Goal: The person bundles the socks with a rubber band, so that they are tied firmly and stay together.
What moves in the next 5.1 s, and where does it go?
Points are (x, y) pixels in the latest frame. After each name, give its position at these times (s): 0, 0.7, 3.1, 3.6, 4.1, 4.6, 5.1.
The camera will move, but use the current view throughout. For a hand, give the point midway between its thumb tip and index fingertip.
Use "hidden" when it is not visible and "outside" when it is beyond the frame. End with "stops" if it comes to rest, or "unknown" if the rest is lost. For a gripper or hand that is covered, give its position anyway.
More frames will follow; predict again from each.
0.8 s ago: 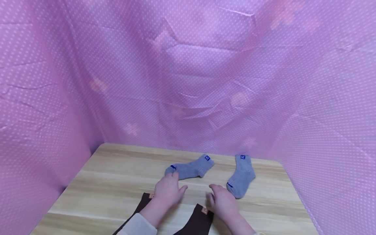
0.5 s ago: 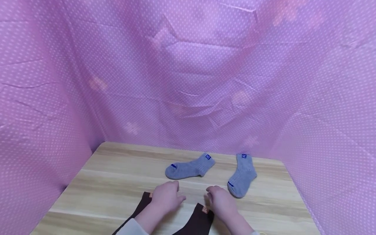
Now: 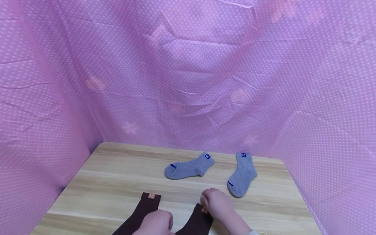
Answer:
right hand: (200, 197) (197, 205) stops

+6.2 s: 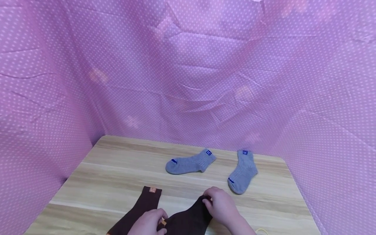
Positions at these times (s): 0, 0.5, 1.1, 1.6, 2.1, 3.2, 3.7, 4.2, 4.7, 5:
dark brown sock with orange label: (189, 222) (190, 220) (189, 218) (191, 221) (194, 226) (198, 234) stops
left hand: (164, 224) (165, 217) (165, 210) (168, 210) (170, 213) (173, 221) (174, 221) (173, 223) (174, 221) (176, 229)
right hand: (202, 198) (205, 198) (207, 199) (211, 202) (214, 208) (218, 224) (219, 225) (220, 225) (224, 227) (220, 231)

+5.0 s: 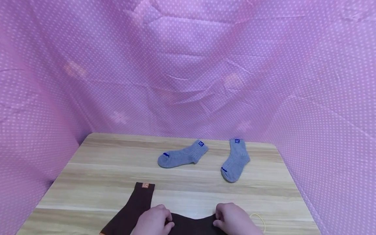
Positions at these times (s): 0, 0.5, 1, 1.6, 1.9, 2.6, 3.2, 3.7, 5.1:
dark brown sock with orange label: (193, 228) (193, 226) (191, 225) (187, 223) (182, 224) (177, 225) (172, 220) stops
dark brown sock with orange label: (130, 212) (130, 212) (130, 212) (130, 212) (130, 212) (129, 211) (132, 209) (136, 206) (136, 208)
left hand: (169, 224) (170, 226) (168, 227) (168, 224) (163, 219) (144, 209) (144, 213) (147, 210) (114, 217)
right hand: (214, 222) (212, 225) (211, 225) (209, 225) (209, 225) (207, 223) (199, 218) (198, 217) (163, 200)

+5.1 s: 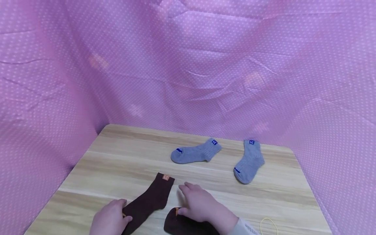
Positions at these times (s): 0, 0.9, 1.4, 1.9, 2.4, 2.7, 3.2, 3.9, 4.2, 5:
right hand: (176, 198) (164, 192) (165, 192) (165, 191) (166, 191) (170, 190) (173, 189) (174, 182) (174, 183) (166, 186)

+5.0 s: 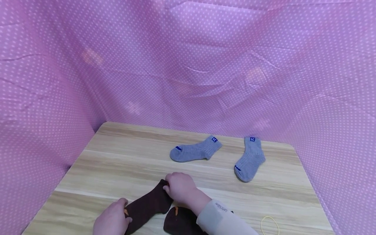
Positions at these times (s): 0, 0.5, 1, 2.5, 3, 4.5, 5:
dark brown sock with orange label: (150, 204) (150, 203) (151, 199) (172, 191) (185, 196) (204, 221) (204, 225)
left hand: (127, 210) (127, 213) (125, 201) (144, 185) (155, 188) (176, 202) (174, 206)
right hand: (166, 186) (167, 182) (173, 181) (196, 182) (207, 188) (230, 209) (229, 213)

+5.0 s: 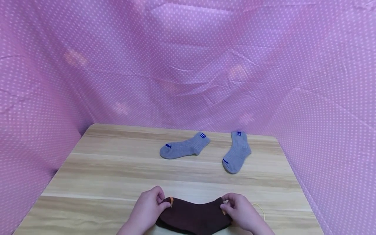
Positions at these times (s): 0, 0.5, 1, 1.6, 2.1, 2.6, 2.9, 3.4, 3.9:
left hand: (165, 201) (165, 204) (165, 204) (166, 206) (165, 206) (176, 214) (177, 225) (176, 222) (171, 214)

